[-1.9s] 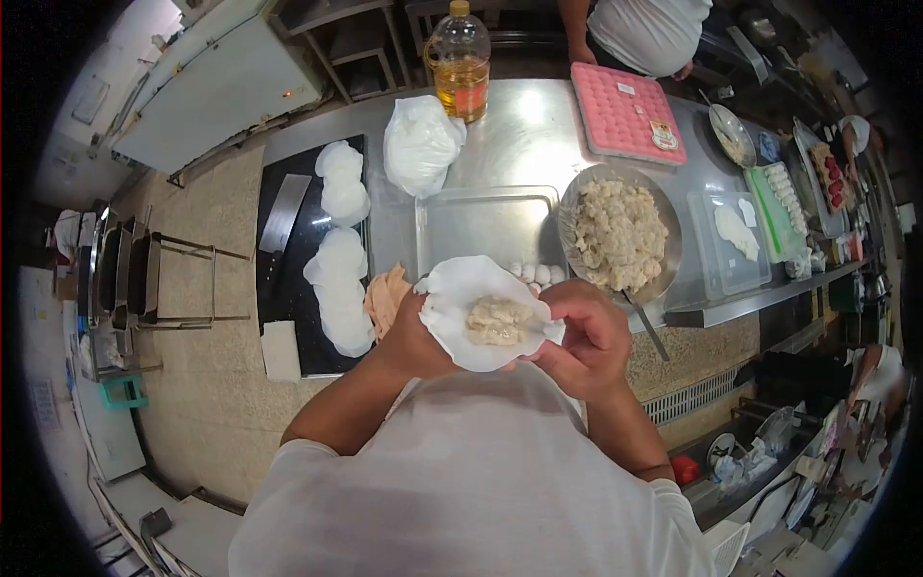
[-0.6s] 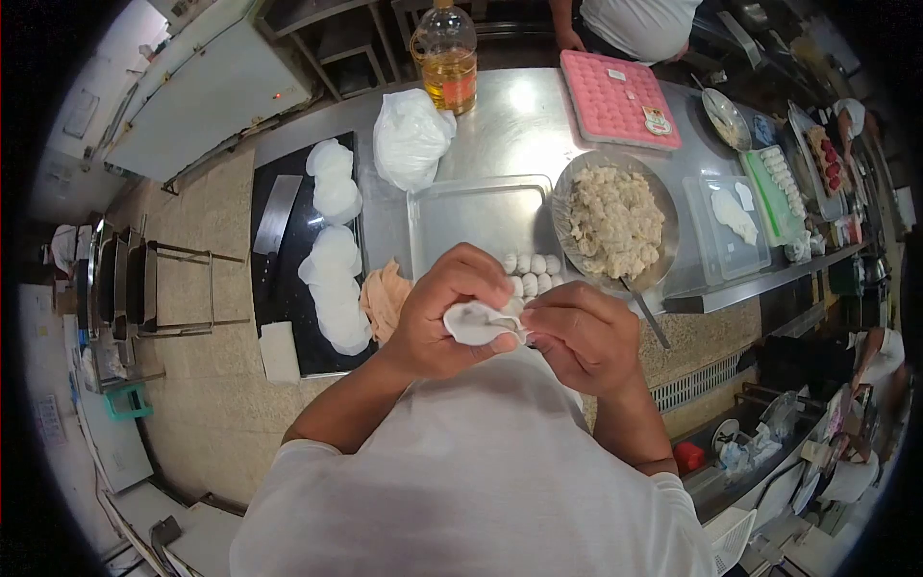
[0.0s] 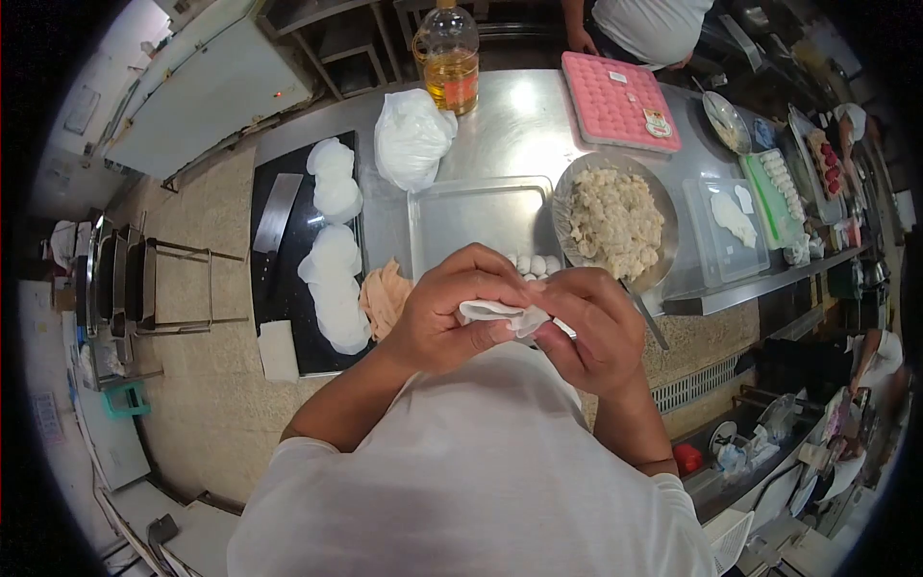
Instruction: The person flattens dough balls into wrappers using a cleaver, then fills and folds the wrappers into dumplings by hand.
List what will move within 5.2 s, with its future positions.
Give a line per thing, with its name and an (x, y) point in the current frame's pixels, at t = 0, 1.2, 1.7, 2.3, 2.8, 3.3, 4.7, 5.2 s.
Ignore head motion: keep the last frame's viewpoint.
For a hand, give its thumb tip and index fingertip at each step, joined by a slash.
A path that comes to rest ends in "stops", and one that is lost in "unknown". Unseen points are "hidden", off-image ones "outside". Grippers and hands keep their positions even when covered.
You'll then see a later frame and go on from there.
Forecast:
white dumpling with filling: (508, 316) (505, 309) (523, 308) (511, 279) (503, 310) (489, 264) (486, 275) (486, 275)
left hand: (516, 339)/(520, 303) (504, 323)/(510, 295) (513, 326)/(524, 288) (490, 274)/(508, 236) (484, 311)/(499, 279) (447, 260)/(449, 242) (460, 260)/(463, 243) (347, 307)/(317, 290)
right hand: (531, 318)/(533, 287) (524, 322)/(522, 303) (531, 309)/(540, 300) (508, 302)/(509, 255) (509, 325)/(502, 298) (494, 272)/(490, 257) (564, 312)/(568, 292) (527, 298)/(528, 285)

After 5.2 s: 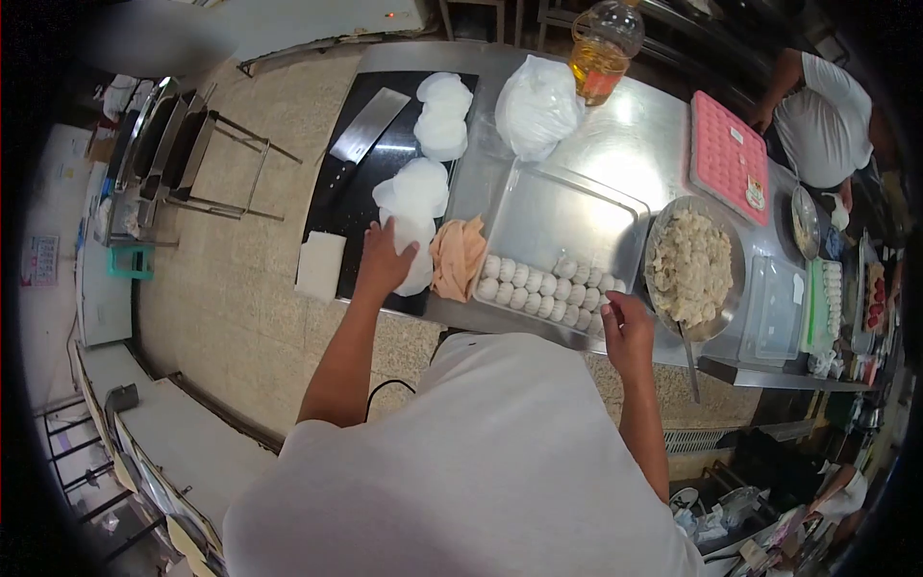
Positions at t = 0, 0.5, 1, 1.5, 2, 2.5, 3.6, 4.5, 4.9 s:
left hand: (415, 246)/(387, 218) (386, 231)/(365, 227) (388, 234)/(382, 238) (388, 256)/(379, 257) (389, 267)/(371, 251) (391, 269)/(362, 250) (383, 259)/(376, 256) (382, 227)/(394, 232) (398, 212)/(404, 214)

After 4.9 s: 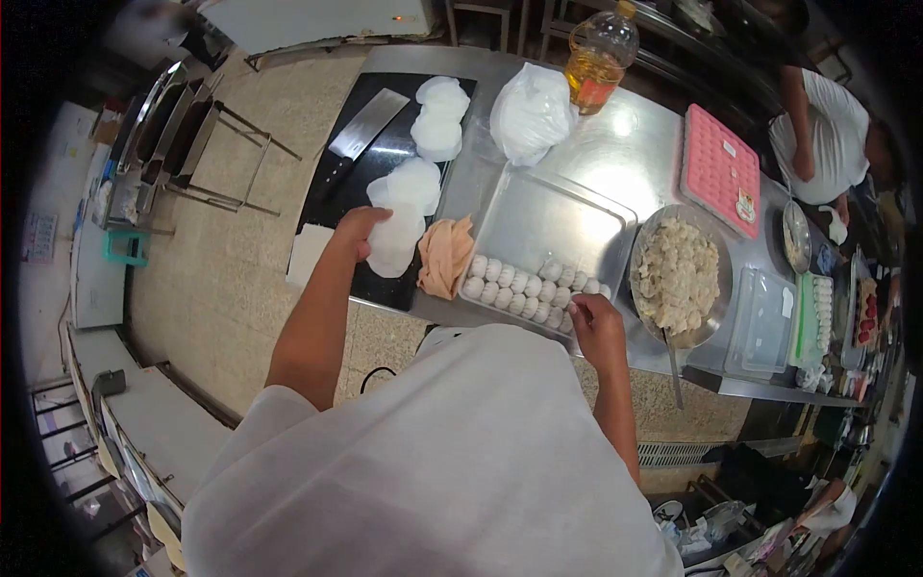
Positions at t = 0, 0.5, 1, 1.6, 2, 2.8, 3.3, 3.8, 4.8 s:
large stack of overlapping white wrappers: (399, 216) (404, 171) (497, 274) (514, 286) (512, 280) stops
left hand: (391, 209)/(396, 211) (387, 170)/(403, 141) (482, 276)/(511, 242) (508, 289)/(540, 261) (501, 281)/(535, 256) (501, 276)/(533, 248) (501, 270)/(531, 240) (504, 275)/(529, 254) (504, 280)/(531, 257)
right hand: (574, 308)/(578, 299) (571, 297)/(573, 289) (523, 290)/(544, 292) (541, 307)/(555, 304) (538, 303)/(551, 302) (541, 295)/(554, 294) (545, 288)/(555, 282) (546, 276)/(560, 276) (550, 281)/(560, 290)

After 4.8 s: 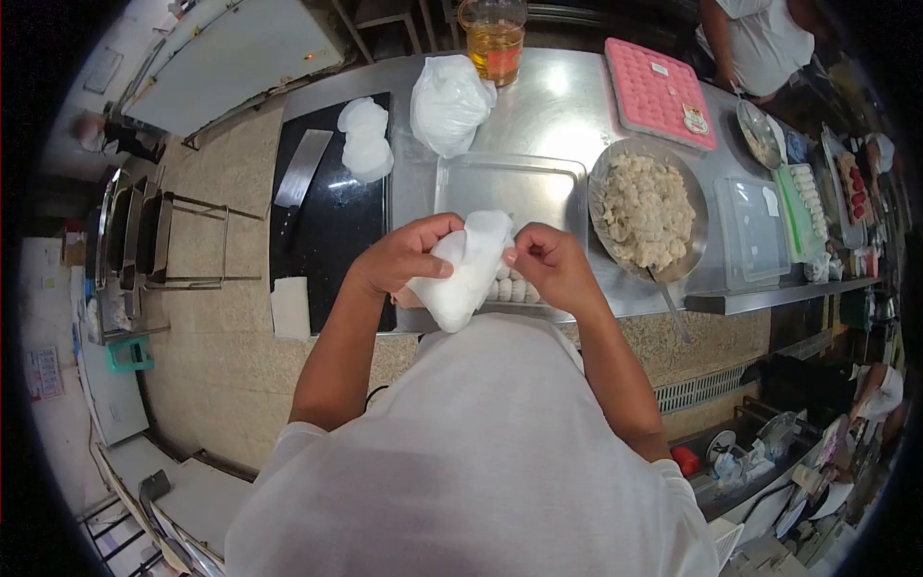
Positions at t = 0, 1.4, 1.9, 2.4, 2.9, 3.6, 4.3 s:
large stack of overlapping white wrappers: (464, 270) (481, 175) stops
single round white dumpling wrapper: hidden (617, 244) (509, 228) (538, 235) (560, 212) (578, 206) (573, 245)
flat metal filling spatula: (671, 304) (671, 304) (671, 304) (668, 285) (660, 282) stops
left hand: (450, 273)/(474, 242) (476, 207)/(464, 196) (487, 203)/(514, 208) (531, 254)/(546, 237) (552, 203)/(559, 191) (575, 209)/(581, 194) (569, 217)/(581, 225)
right hand: (502, 259)/(516, 264) (617, 253)/(633, 238) (578, 254)/(587, 240) (683, 309)/(683, 316) (676, 306)/(668, 294) stops

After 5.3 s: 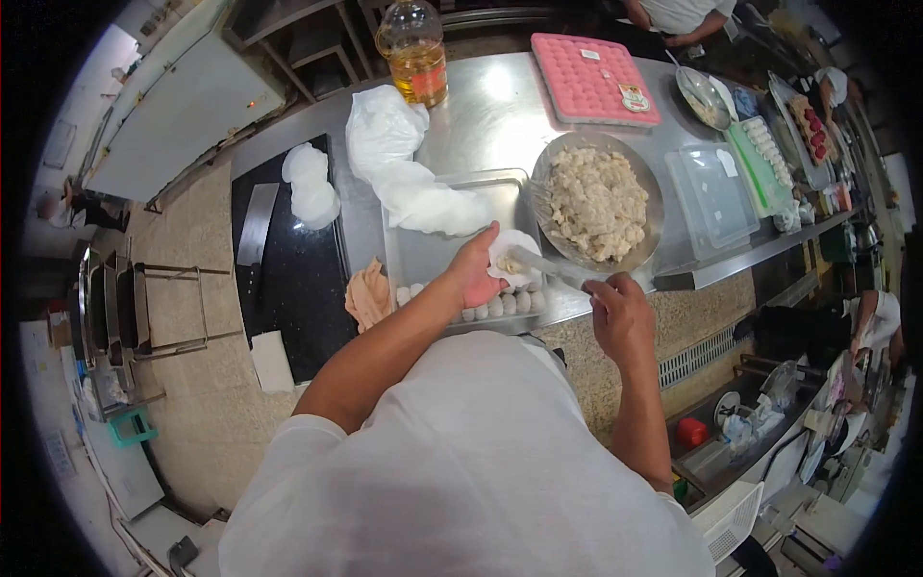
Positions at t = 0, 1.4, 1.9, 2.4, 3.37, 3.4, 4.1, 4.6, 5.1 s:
single round white dumpling wrapper: (515, 258) (498, 237) (464, 236) (423, 244) (398, 302) (399, 301) (425, 290) (419, 291) (430, 287)
flat metal filling spatula: (565, 274) (613, 280) (621, 297) stops
left hand: (496, 220)/(524, 235) (483, 207)/(505, 215) (422, 209)/(464, 201) (379, 246)/(426, 216) (450, 327)/(435, 277) (452, 326)/(435, 276) (444, 314)/(438, 274) (440, 310)/(428, 269) (436, 304)/(433, 268)
right hand: (598, 301)/(590, 286) (623, 301)/(620, 286) (496, 277)/(500, 265) (464, 247)/(469, 239) (452, 292)/(449, 271) (455, 294)/(451, 274) (453, 277)/(452, 261) (462, 292)/(456, 279) (462, 295)/(451, 274)

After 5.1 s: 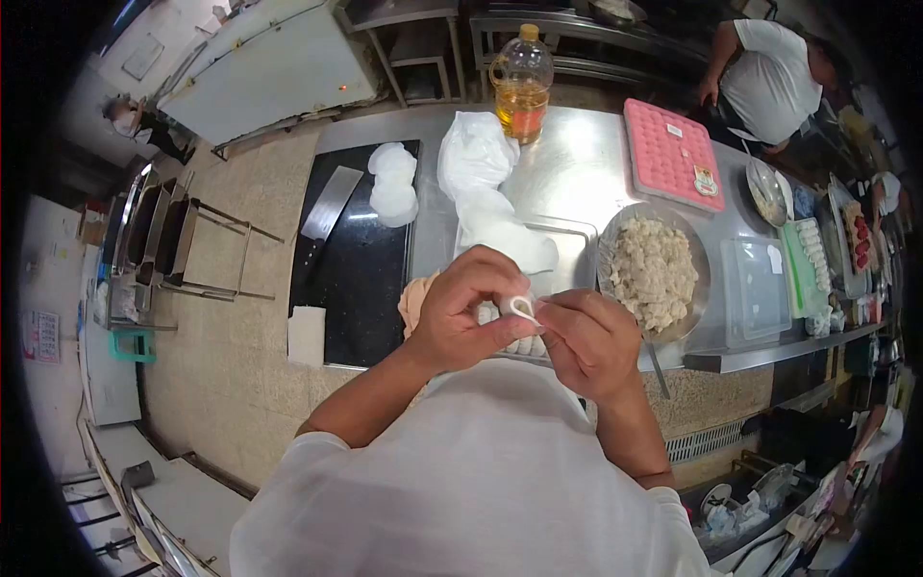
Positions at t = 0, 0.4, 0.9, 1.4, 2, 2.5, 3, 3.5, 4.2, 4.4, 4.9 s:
large stack of overlapping white wrappers: (502, 232) (502, 232) (502, 232) (502, 232) (502, 232) (502, 232) (502, 232) (497, 230) (527, 245) (532, 237) (525, 201)
single round white dumpling wrapper: (519, 309) (525, 313) (530, 308) (531, 293) (522, 304) (547, 291) (507, 303) stops
left hand: (522, 324)/(526, 293) (529, 326)/(530, 294) (523, 335)/(524, 301) (518, 302)/(527, 250) (506, 303)/(526, 264) (475, 281)/(476, 259) (473, 283)/(473, 272) (484, 246)/(477, 222) (515, 238)/(506, 236) (522, 234)/(520, 232) (484, 210)/(509, 200)
right hand: (541, 323)/(542, 302) (539, 325)/(545, 302) (536, 324)/(542, 304) (530, 315)/(546, 286) (516, 322)/(519, 292) (549, 304)/(550, 280) (520, 312)/(511, 296) (516, 262)/(523, 247) (533, 255)/(548, 229) (530, 239)/(540, 217) (535, 190)/(534, 179)

